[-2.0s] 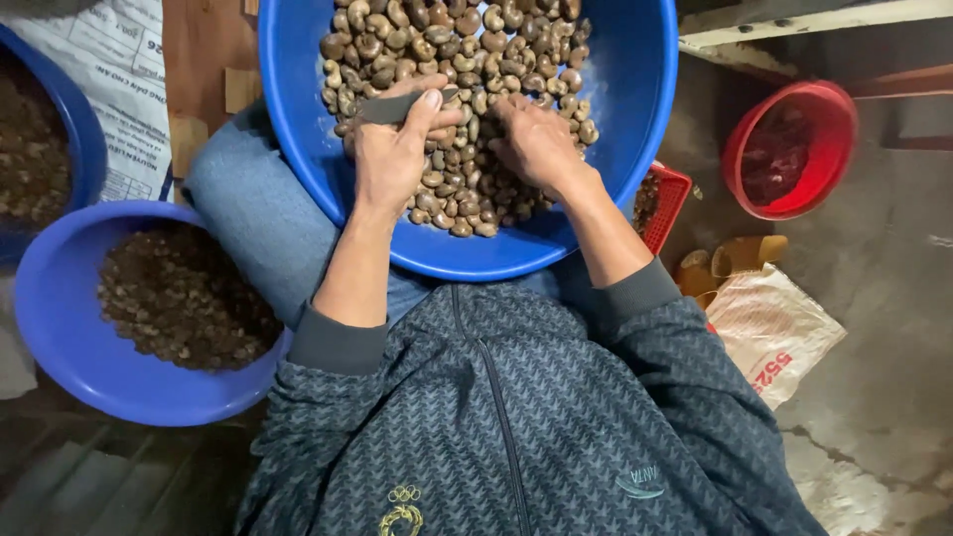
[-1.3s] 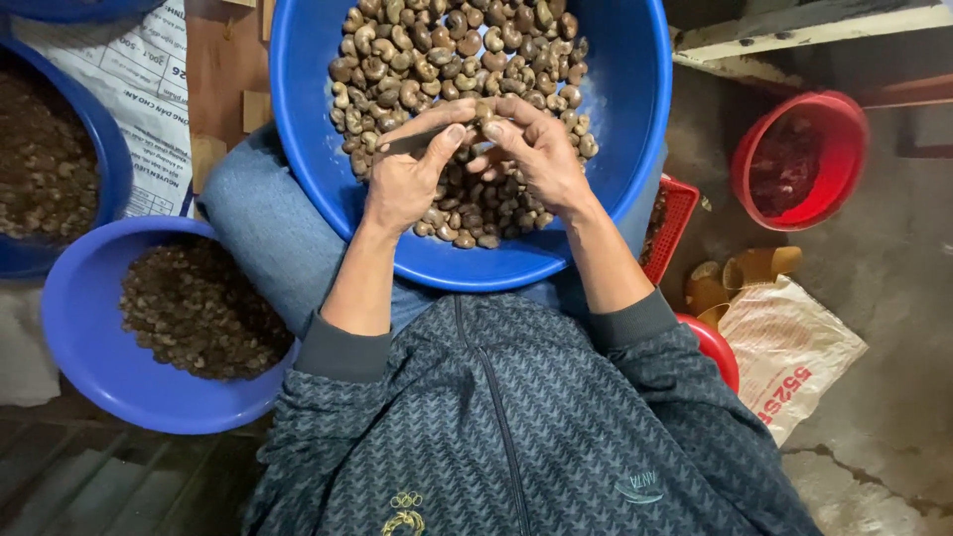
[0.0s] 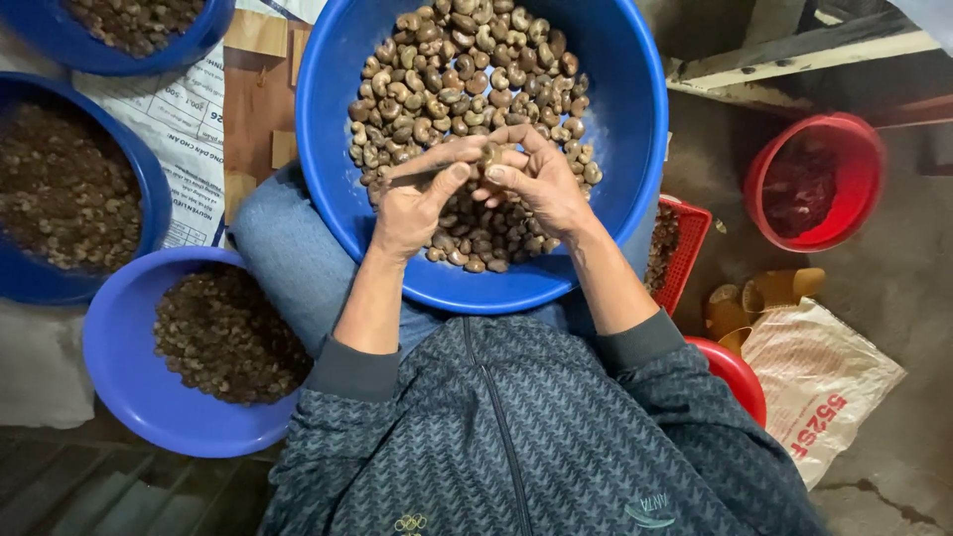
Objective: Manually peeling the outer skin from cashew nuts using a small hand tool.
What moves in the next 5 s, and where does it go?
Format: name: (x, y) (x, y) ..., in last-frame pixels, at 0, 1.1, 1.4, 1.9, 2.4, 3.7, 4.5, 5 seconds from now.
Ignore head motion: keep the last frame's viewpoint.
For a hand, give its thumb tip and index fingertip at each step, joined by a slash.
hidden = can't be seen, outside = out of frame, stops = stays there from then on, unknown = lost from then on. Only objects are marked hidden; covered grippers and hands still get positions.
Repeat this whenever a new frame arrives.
small dark peeling knife: (426, 176) (431, 174) (430, 172) (410, 147) (415, 151) (429, 163) stops
small handful of cashew nuts: (490, 156) (490, 157) (493, 159) (741, 228) hidden hidden hidden hidden
left hand: (474, 161)/(483, 150) (470, 165)/(479, 154) (472, 160)/(481, 150) (436, 137)/(436, 122) (442, 142)/(440, 124) (463, 158)/(469, 134) (472, 155)/(482, 142) (480, 159)/(485, 148)
right hand: (493, 169)/(493, 136) (490, 172)/(501, 149) (493, 173)/(501, 147) (718, 217)/(732, 215) (708, 186)/(720, 172) (492, 143)/(480, 129) (490, 169)/(492, 130) (490, 168)/(494, 138)

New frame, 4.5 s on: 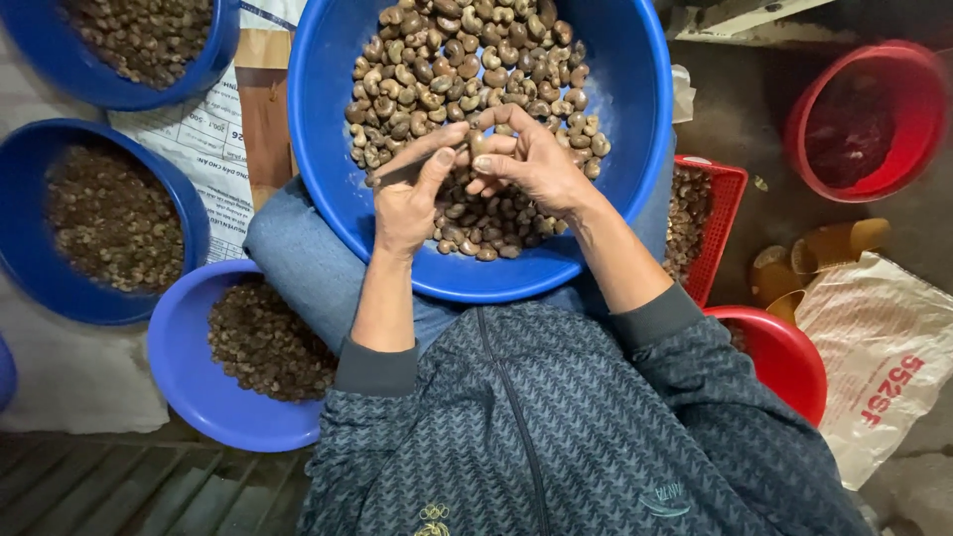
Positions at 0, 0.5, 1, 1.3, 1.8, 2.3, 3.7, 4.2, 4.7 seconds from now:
small dark peeling knife: (412, 168) (418, 167) (416, 163) (416, 169) (415, 170) (416, 170) (396, 156) stops
small handful of cashew nuts: (475, 140) (477, 145) (478, 145) (475, 142) (477, 140) (474, 138) (551, 118) (706, 213) hidden
left hand: (452, 149)/(462, 134) (461, 152)/(467, 139) (451, 149)/(462, 137) (457, 153)/(465, 141) (455, 151)/(463, 140) (456, 150)/(461, 138) (427, 142)/(427, 124) (414, 142)/(413, 124) (422, 142)/(420, 125)
right hand: (479, 160)/(478, 118) (480, 158)/(482, 126) (483, 152)/(485, 130) (484, 140)/(478, 125) (488, 149)/(484, 118) (487, 153)/(478, 123) (542, 132)/(554, 106) (687, 212)/(697, 204) (575, 118)/(578, 85)

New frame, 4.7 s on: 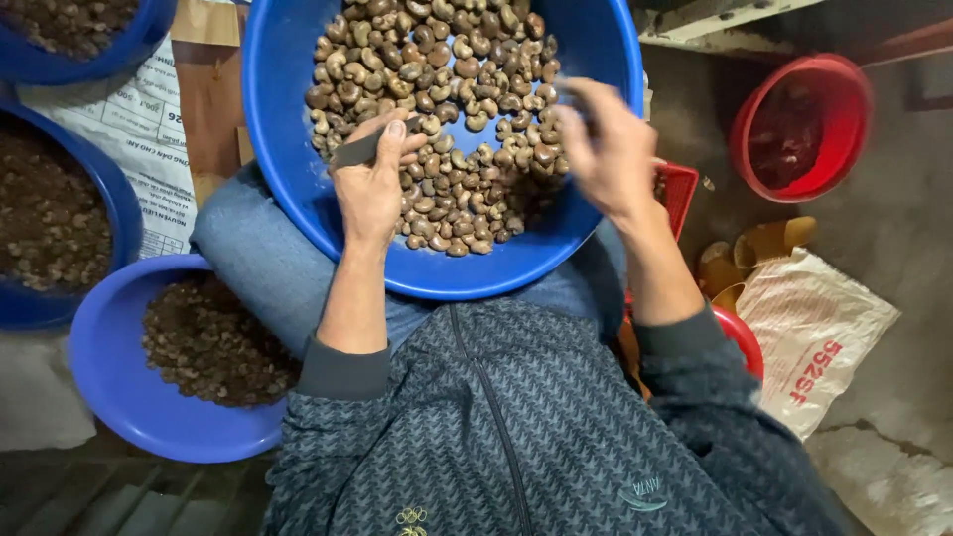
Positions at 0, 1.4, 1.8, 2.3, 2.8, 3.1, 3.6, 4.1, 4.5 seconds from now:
small dark peeling knife: (371, 144) (386, 155) (385, 155) (383, 160) (385, 159) (389, 161) (402, 167) (404, 169) (398, 161)
small handful of cashew nuts: hidden (450, 133) (446, 134) (447, 133) (449, 132) (452, 135) (455, 147) (459, 142) (485, 124)
left hand: (401, 129)/(399, 111) (424, 138)/(436, 127) (420, 139)/(430, 127) (422, 139)/(431, 127) (422, 137)/(433, 125) (431, 144)/(442, 132) (439, 148)/(446, 140) (446, 153)/(449, 142) (431, 140)/(441, 128)
right hand: (559, 113)/(562, 79) (454, 145)/(446, 110) (452, 151)/(448, 113) (453, 150)/(451, 112) (455, 146)/(453, 113) (454, 148)/(457, 118) (451, 160)/(450, 130) (465, 143)/(449, 129) (485, 125)/(473, 102)

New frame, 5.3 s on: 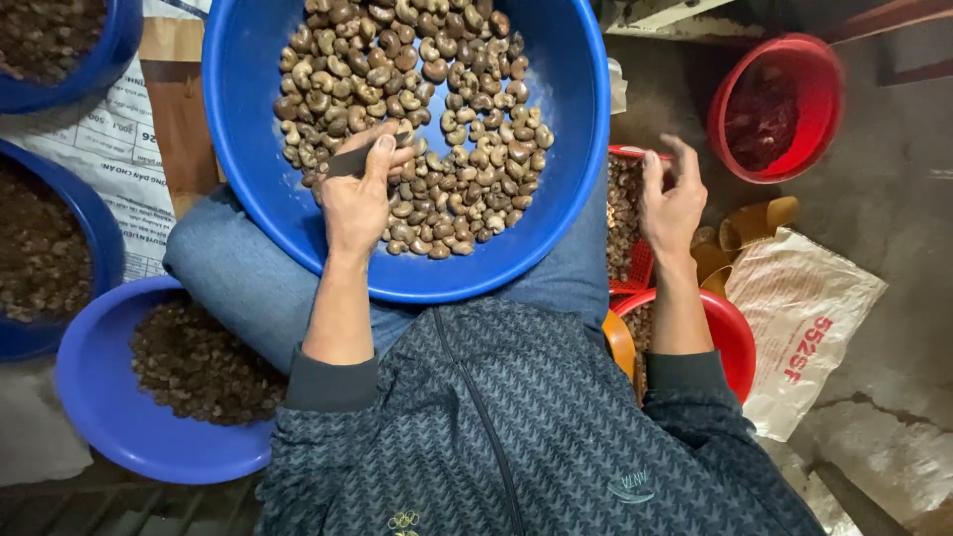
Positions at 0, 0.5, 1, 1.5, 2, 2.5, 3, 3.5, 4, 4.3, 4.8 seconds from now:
small dark peeling knife: (363, 155) (364, 157) (371, 161) (373, 166) (378, 173) (366, 169) (372, 164) stops
small handful of cashew nuts: hidden (452, 115) (427, 128) (424, 134) (426, 140) (428, 145) (435, 138) (440, 135) (433, 142) stops
left hand: (387, 140)/(395, 128) (389, 149)/(393, 132) (405, 142)/(415, 130) (412, 145)/(418, 133) (418, 153)/(424, 148) (404, 149)/(414, 141) (401, 143)/(413, 129) (409, 146)/(421, 135) (413, 149)/(421, 143) (416, 149)/(425, 142) (406, 145)/(418, 137)
right hand: (653, 158)/(663, 138) (458, 130)/(453, 115) (437, 119)/(432, 111) (432, 141)/(423, 112) (431, 159)/(430, 121) (438, 159)/(434, 121) (441, 155)/(436, 119) (448, 143)/(438, 115) (431, 158)/(435, 121) (436, 160)/(437, 126) (435, 163)/(435, 130)

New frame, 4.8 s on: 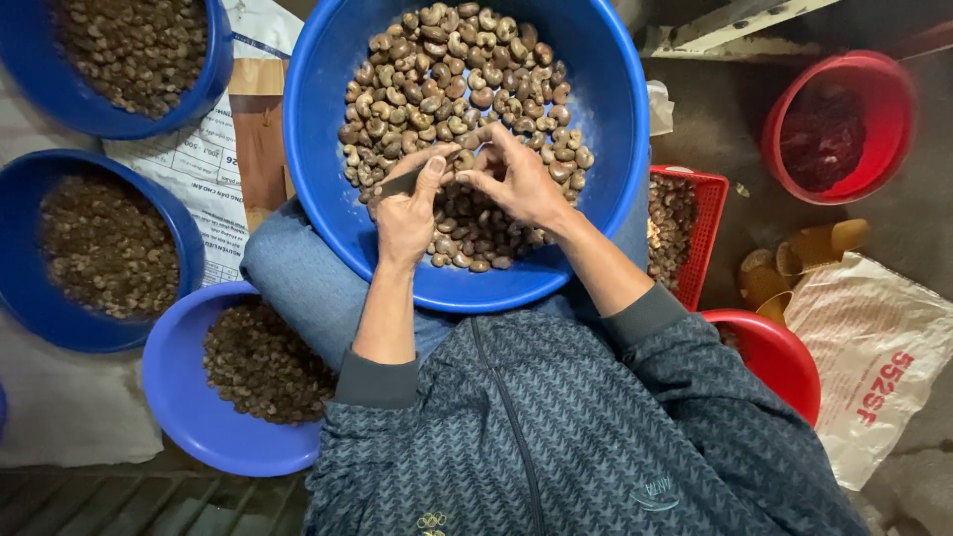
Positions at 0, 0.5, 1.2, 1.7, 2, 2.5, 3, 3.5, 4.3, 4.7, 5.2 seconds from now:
small handful of cashew nuts: (462, 159) (468, 154) (468, 156) (611, 116) (706, 187) hidden hidden hidden hidden hidden hidden
small handful of cashew nuts: hidden hidden hidden hidden hidden hidden (495, 94) (470, 143) (476, 159) (472, 160) (469, 163)
left hand: (440, 158)/(452, 150) (456, 163)/(462, 149) (444, 163)/(455, 151) (430, 156)/(434, 143) (435, 155)/(436, 141) (423, 159)/(428, 144) (432, 160)/(438, 147) (432, 153)/(440, 140) (451, 167)/(460, 156) (451, 170)/(456, 161) (462, 169)/(469, 161)
right hand: (468, 174)/(469, 144) (473, 164)/(467, 129) (474, 158)/(458, 145) (606, 136)/(601, 98) (697, 184)/(695, 175) (641, 117)/(649, 84) (505, 119)/(495, 90) (471, 155)/(474, 141) (468, 171)/(464, 134) (469, 180)/(464, 140) (477, 171)/(465, 131)

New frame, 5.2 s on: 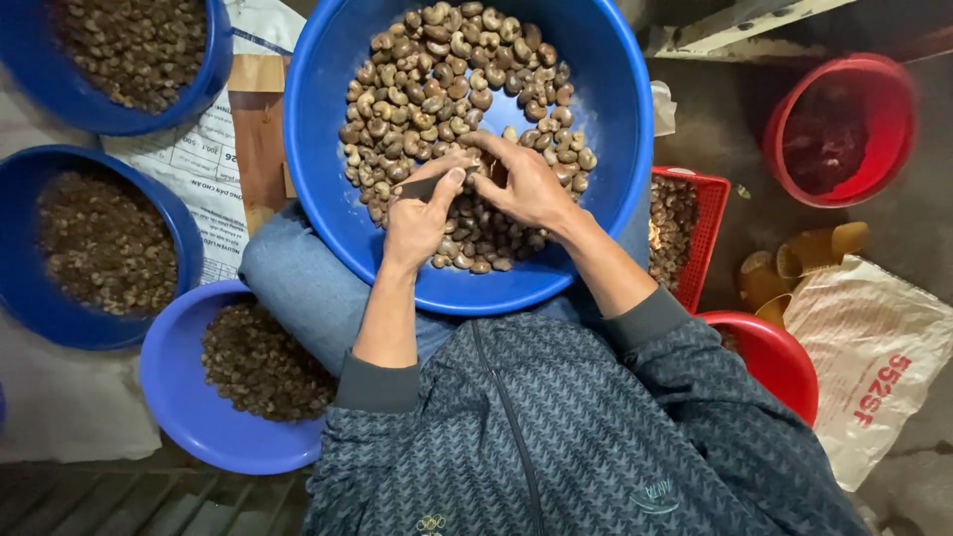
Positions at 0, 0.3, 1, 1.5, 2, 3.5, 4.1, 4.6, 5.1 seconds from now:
small dark peeling knife: (429, 185) (431, 187) (423, 187) (415, 185) (412, 189) (401, 173) (399, 180) (407, 185) (415, 186)
small handful of cashew nuts: hidden hidden hidden hidden hidden hidden (492, 142) (466, 161) (462, 165)
left hand: (464, 170)/(472, 162) (466, 173)/(472, 166) (460, 170)/(466, 163) (445, 167)/(458, 158) (448, 173)/(454, 161) (422, 158)/(426, 144) (423, 168)/(426, 155) (433, 167)/(442, 154) (447, 168)/(457, 158)
right hand: (479, 172)/(467, 132) (473, 177)/(462, 133) (473, 179)/(461, 143) (477, 174)/(462, 146) (474, 173)/(466, 142) (695, 183)/(709, 159) (492, 161)/(486, 147) (471, 163)/(463, 138) (469, 170)/(459, 138)

